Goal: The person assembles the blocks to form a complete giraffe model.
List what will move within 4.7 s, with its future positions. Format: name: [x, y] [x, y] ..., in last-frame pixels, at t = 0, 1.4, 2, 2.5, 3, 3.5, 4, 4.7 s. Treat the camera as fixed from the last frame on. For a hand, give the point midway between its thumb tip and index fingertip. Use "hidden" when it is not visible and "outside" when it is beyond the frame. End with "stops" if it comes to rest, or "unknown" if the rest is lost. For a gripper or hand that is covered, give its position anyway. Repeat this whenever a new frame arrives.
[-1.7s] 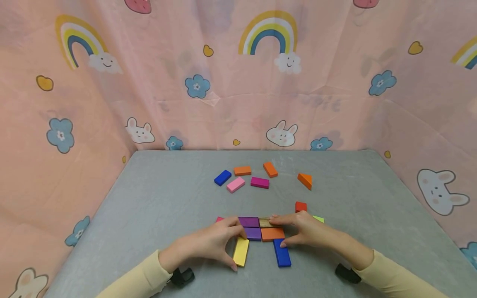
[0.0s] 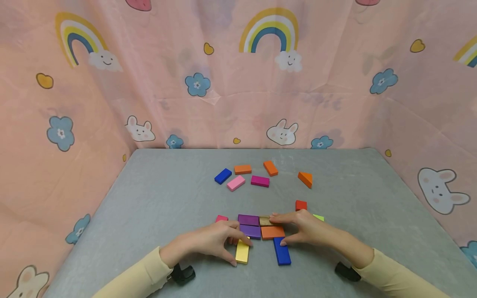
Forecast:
pink square block: [221, 219] [222, 222] [230, 242] [237, 262] [238, 268] [236, 269] [236, 269] [240, 269]
left hand: [252, 253] [227, 220] [234, 241] [240, 260] [241, 266] stops

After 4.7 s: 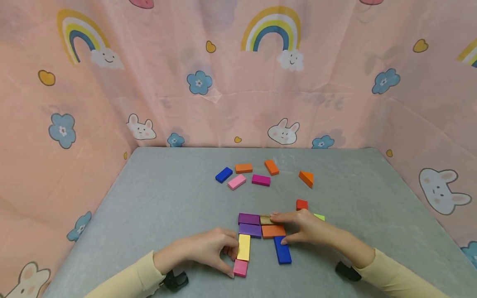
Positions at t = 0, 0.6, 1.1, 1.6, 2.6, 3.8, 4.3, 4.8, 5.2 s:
lime green square block: [320, 218] [320, 218] [320, 218] [320, 218] [320, 218] [320, 218] [319, 221] [319, 222] [312, 224]
left hand: [240, 266] [242, 266] [243, 250] [255, 234] [256, 238] unknown

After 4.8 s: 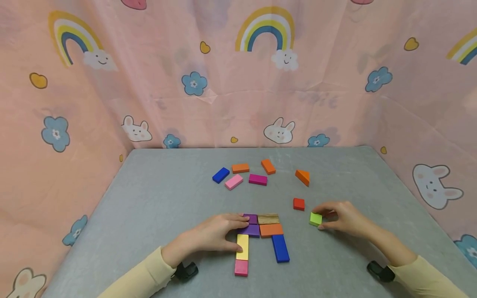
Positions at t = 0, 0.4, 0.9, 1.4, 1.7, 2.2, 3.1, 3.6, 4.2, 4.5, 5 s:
lime green square block: [316, 219] [308, 222] [292, 238] [285, 255] [286, 265] [286, 267] [289, 270] [287, 269] stops
right hand: [320, 220] [313, 223] [298, 237] [291, 253] [292, 263] [292, 266] [300, 266] [299, 266] [298, 265] [298, 266] [298, 242]

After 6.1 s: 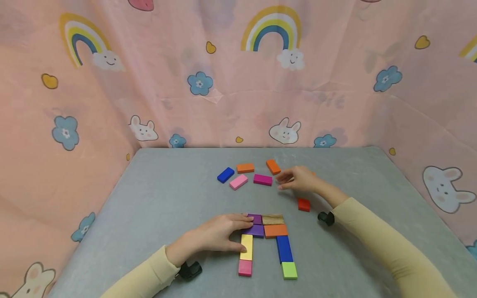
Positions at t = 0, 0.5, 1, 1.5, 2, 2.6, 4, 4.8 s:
magenta rectangular block: [263, 180] [263, 180] [262, 181] [259, 186] [259, 186] [260, 186] [294, 220] [293, 222]
right hand: [283, 183] [277, 179] [276, 182] [273, 189] [265, 183] [266, 185] [301, 221] [300, 224]

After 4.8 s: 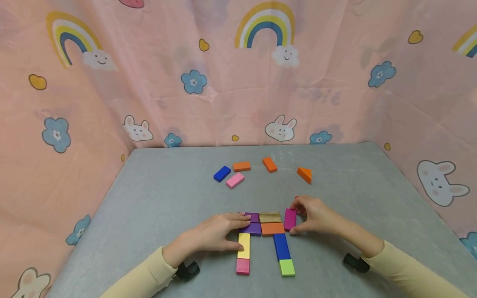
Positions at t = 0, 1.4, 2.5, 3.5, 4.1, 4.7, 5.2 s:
orange rectangular block: [270, 165] [270, 165] [270, 165] [269, 165] [273, 175] [285, 192] [288, 197]
right hand: [297, 221] [295, 221] [279, 164] [276, 163] [280, 173] [291, 191] [295, 195]

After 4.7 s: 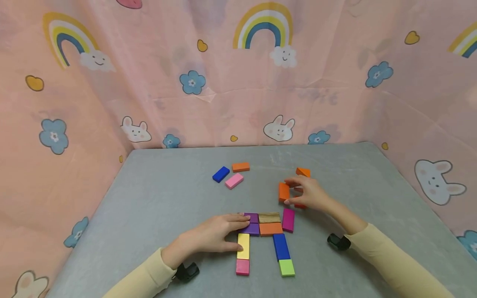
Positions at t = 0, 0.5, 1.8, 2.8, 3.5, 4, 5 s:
orange rectangular block: [284, 192] [287, 197] [288, 200] stops
right hand: [290, 191] [293, 195] [293, 197] [292, 189] [258, 161] [252, 162] [248, 163]

